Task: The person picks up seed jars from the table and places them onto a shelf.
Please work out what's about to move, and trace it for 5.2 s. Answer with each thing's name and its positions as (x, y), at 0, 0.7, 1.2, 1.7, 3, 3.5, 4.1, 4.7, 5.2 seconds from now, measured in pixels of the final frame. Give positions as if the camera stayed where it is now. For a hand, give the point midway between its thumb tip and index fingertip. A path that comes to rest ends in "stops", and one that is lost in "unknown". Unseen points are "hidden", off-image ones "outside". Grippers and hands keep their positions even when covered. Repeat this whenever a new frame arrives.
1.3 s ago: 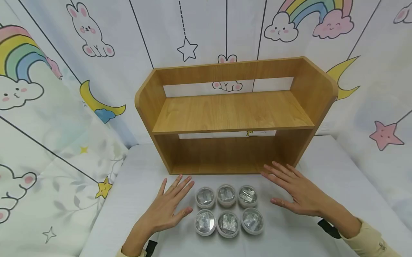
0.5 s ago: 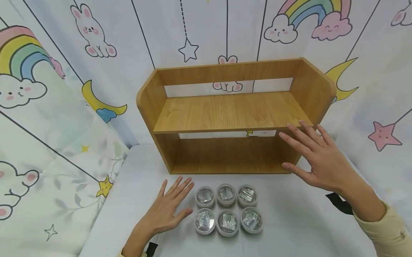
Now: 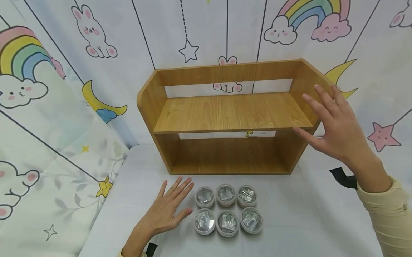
clear plastic seed jar: (205, 198) (205, 198) (205, 198) (205, 198) (204, 197) (193, 183) (190, 171) (181, 152) (178, 132)
left hand: (193, 198) (193, 197) (193, 198) (196, 201) (201, 203) (189, 191) (182, 180) (172, 161) (170, 138)
right hand: (304, 115) (317, 92) stops

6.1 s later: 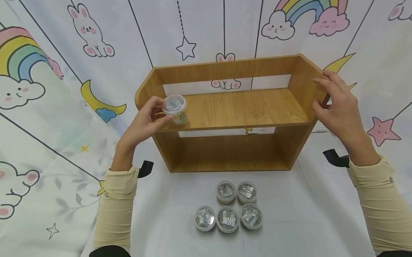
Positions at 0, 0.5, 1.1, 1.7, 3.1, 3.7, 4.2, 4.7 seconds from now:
left hand: (170, 113) (169, 112) (169, 109) (169, 108) (178, 148) (193, 167) (205, 182) (217, 192)

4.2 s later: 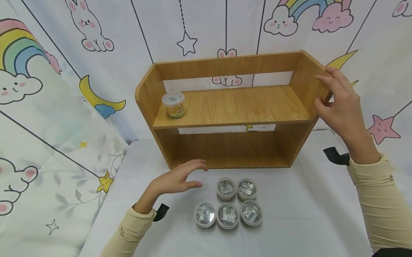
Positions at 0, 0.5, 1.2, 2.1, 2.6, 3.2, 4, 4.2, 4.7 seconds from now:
clear plastic seed jar: (226, 189) (226, 189) (226, 189) (226, 188) (219, 179) (217, 170) (220, 150) (221, 143) (222, 126)
left hand: (206, 180) (218, 190) (223, 194) (221, 196) (215, 187) (211, 178) (214, 157) (215, 149) (215, 131)

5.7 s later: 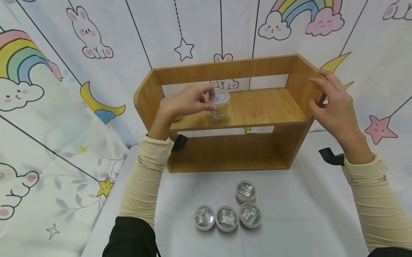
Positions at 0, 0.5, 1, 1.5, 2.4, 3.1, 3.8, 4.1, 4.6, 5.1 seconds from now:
left hand: (215, 104) (216, 104) (216, 104) (214, 103) (210, 121) (212, 143) (222, 166) (224, 170) (230, 181) (237, 188)

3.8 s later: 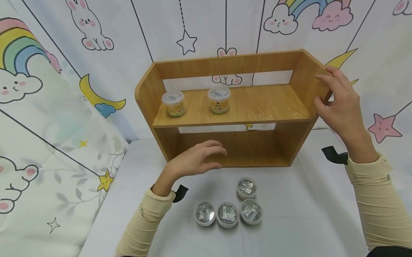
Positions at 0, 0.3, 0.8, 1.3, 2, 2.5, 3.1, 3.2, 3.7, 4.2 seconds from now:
clear plastic seed jar: (247, 188) (247, 188) (247, 188) (247, 188) (247, 188) (247, 189) (248, 189) (248, 189) (249, 185) (251, 176)
left hand: (225, 163) (227, 167) (233, 178) (239, 186) (241, 193) (243, 194) (244, 196) (244, 195) (244, 191) (246, 182)

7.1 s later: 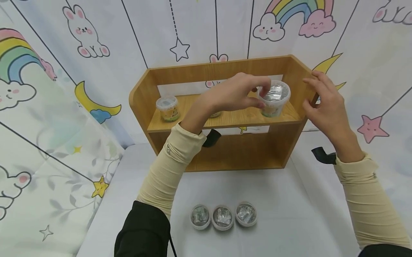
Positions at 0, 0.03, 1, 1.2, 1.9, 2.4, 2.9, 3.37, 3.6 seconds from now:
left hand: (266, 102) (267, 101) (271, 92) (271, 94) (265, 98) (264, 98) (259, 97) (254, 106) (247, 108)

